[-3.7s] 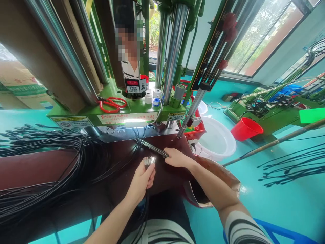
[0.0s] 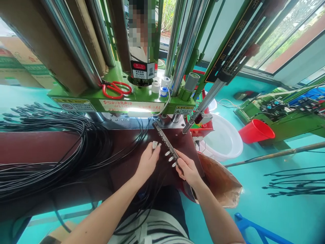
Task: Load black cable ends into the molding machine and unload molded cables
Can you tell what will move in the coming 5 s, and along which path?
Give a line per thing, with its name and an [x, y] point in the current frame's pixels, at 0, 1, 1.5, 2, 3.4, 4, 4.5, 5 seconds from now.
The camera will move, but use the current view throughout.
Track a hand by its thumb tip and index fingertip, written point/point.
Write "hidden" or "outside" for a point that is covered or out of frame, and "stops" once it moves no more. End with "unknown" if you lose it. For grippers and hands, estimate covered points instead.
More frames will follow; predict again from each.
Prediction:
small bunch of black cables with silver plugs: [152, 186] [152, 186] [152, 185] [151, 185] [156, 179] [155, 171] [150, 165] [150, 165]
small bunch of black cables with molded ends: [138, 140] [138, 140] [138, 140] [138, 140] [138, 140] [140, 135] stops
left hand: [159, 146]/[157, 151] [147, 140]/[150, 144] [157, 146]/[153, 151] [145, 140]/[146, 147] [147, 155]/[148, 150] [141, 122]/[138, 121] [145, 122]/[144, 120] [146, 121]/[145, 119]
right hand: [178, 158]/[172, 149] [177, 159]/[172, 150] [176, 160]/[170, 151] [176, 159]/[170, 151] [175, 154]/[174, 152] [174, 151]/[174, 150] [154, 108]/[152, 104] unknown

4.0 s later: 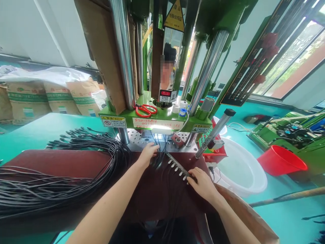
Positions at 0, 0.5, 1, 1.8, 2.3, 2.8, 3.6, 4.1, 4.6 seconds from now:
metal fixture bar: hidden [158, 129] hidden hidden hidden [161, 130] [170, 141] [184, 154] [183, 157]
small bunch of black cables with silver plugs: [173, 197] [169, 188] [169, 188] [169, 188] [169, 188] [169, 188] [169, 188] [169, 188] [172, 206]
small bunch of black cables with molded ends: [158, 157] [158, 155] [157, 153] [159, 153] [157, 145] [166, 153] [138, 224] hidden hidden
left hand: [160, 146]/[156, 145] [163, 145]/[162, 144] [163, 145]/[162, 143] [164, 145]/[162, 144] [163, 141]/[162, 140] [167, 141]/[173, 144] [161, 190]/[157, 207] unknown
right hand: [189, 176]/[189, 176] [171, 133]/[169, 130] unknown

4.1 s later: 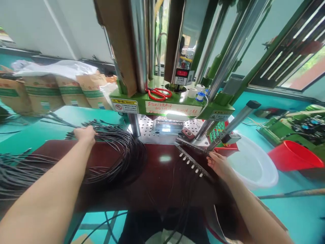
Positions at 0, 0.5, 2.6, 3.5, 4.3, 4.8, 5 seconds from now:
small bunch of black cables with silver plugs: [186, 193] [188, 197] [171, 147] stops
right hand: [209, 154]/[209, 153] [207, 175]/[205, 169] unknown

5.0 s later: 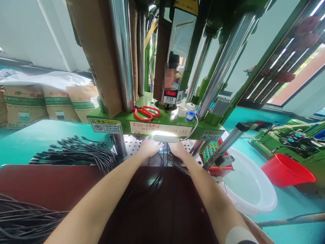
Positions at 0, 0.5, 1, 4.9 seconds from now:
left hand: [164, 144]/[161, 144] [159, 146]/[158, 145] [158, 145]/[157, 140] outside
right hand: [169, 142]/[166, 144] [161, 148]/[163, 144] [163, 145]/[165, 144] [216, 229]/[218, 218]

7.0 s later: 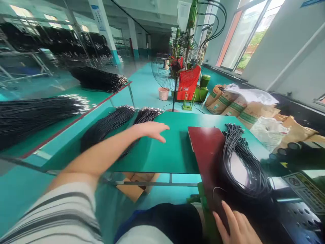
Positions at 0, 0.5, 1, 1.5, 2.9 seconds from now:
thick bundle of black cables with silver plugs: [132, 139] [132, 139] [129, 134] [128, 138] [117, 144]
left hand: [165, 143]/[170, 130] [108, 152]/[110, 145] [101, 141]/[106, 137] [102, 145]/[105, 143] [85, 147]/[94, 143]

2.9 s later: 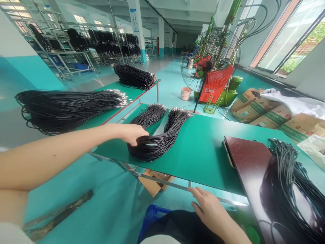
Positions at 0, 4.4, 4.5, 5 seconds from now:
thick bundle of black cables with silver plugs: [145, 140] outside outside [222, 226]
left hand: [136, 145]/[142, 142] outside outside outside

